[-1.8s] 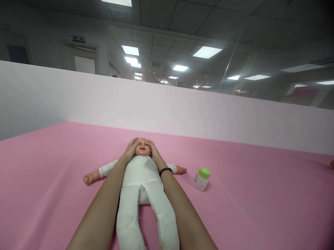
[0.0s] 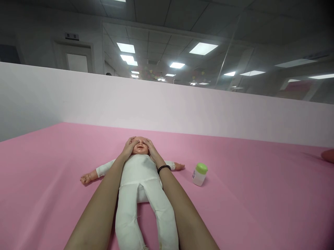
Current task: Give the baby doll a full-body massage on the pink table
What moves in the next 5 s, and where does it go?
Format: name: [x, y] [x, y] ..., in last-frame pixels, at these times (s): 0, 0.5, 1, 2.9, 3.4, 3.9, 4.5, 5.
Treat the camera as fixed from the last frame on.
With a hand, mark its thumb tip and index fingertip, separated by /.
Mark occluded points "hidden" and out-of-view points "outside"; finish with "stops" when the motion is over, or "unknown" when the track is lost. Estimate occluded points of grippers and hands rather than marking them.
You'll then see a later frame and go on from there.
left hand: [138, 140]/[137, 137] [138, 140]/[136, 137] [138, 139]/[136, 137] [140, 151]/[134, 137] stops

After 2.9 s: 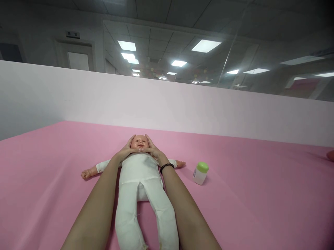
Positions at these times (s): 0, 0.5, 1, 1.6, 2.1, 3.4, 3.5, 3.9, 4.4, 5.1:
small bottle with green cap: [201, 173] [201, 173] [201, 173] [201, 173] [201, 173] [201, 173] [201, 173] [201, 173] [201, 173] [194, 174]
left hand: [141, 149]/[135, 135] [141, 149]/[135, 135] [140, 148]/[135, 135] [140, 148]/[135, 135] [139, 148]/[135, 135] [138, 146]/[135, 135] [137, 144]/[134, 135] [137, 146]/[132, 138] [128, 158]/[126, 153] [132, 151]/[141, 150]

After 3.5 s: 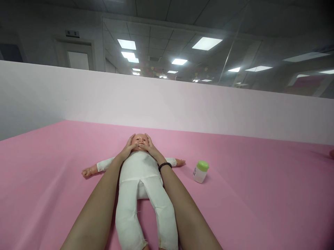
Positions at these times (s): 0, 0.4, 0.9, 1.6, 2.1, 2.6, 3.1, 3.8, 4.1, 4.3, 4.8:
small bottle with green cap: [201, 172] [201, 172] [201, 172] [194, 173] [165, 172] [162, 172] [181, 170] stops
left hand: [137, 143]/[134, 134] [138, 145]/[132, 137] [128, 157]/[127, 152] [132, 150]/[141, 148] [135, 153]/[152, 160] [135, 153]/[152, 161] [137, 153]/[158, 160] [148, 157]/[169, 169] [146, 172]/[150, 179] [144, 174]/[153, 167] [142, 168]/[140, 171]
right hand: [140, 142]/[145, 135] [143, 144]/[149, 138] [157, 161]/[158, 160] [191, 163]/[192, 165] [166, 161]/[167, 147] [164, 168]/[159, 166] [156, 174]/[150, 159] [150, 178]/[147, 158] [152, 173]/[144, 166] [150, 176]/[145, 162] [149, 176]/[147, 165]

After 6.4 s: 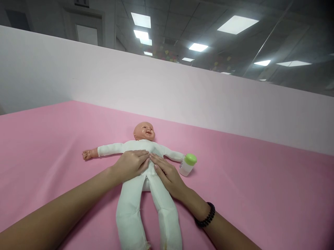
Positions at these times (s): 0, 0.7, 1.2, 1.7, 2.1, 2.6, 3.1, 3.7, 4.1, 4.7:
baby doll in white onesie: [147, 169] [147, 169] [147, 169] [143, 164] [143, 161] stops
left hand: [149, 159]/[150, 159] [145, 158]/[148, 157] [149, 167]/[155, 151] [146, 159]/[148, 144] [143, 154]/[147, 142] [116, 145]/[115, 138] [120, 136]/[106, 131] [127, 139]/[127, 132] [133, 146]/[138, 140] [120, 135]/[117, 132]
right hand: [155, 166]/[148, 155] [162, 160]/[158, 157] [196, 161]/[192, 161] [154, 164]/[148, 153] [155, 155]/[156, 144] [186, 160]/[184, 155] [182, 148]/[189, 145] [171, 153]/[176, 141] [168, 159]/[162, 149] [180, 148]/[181, 144]

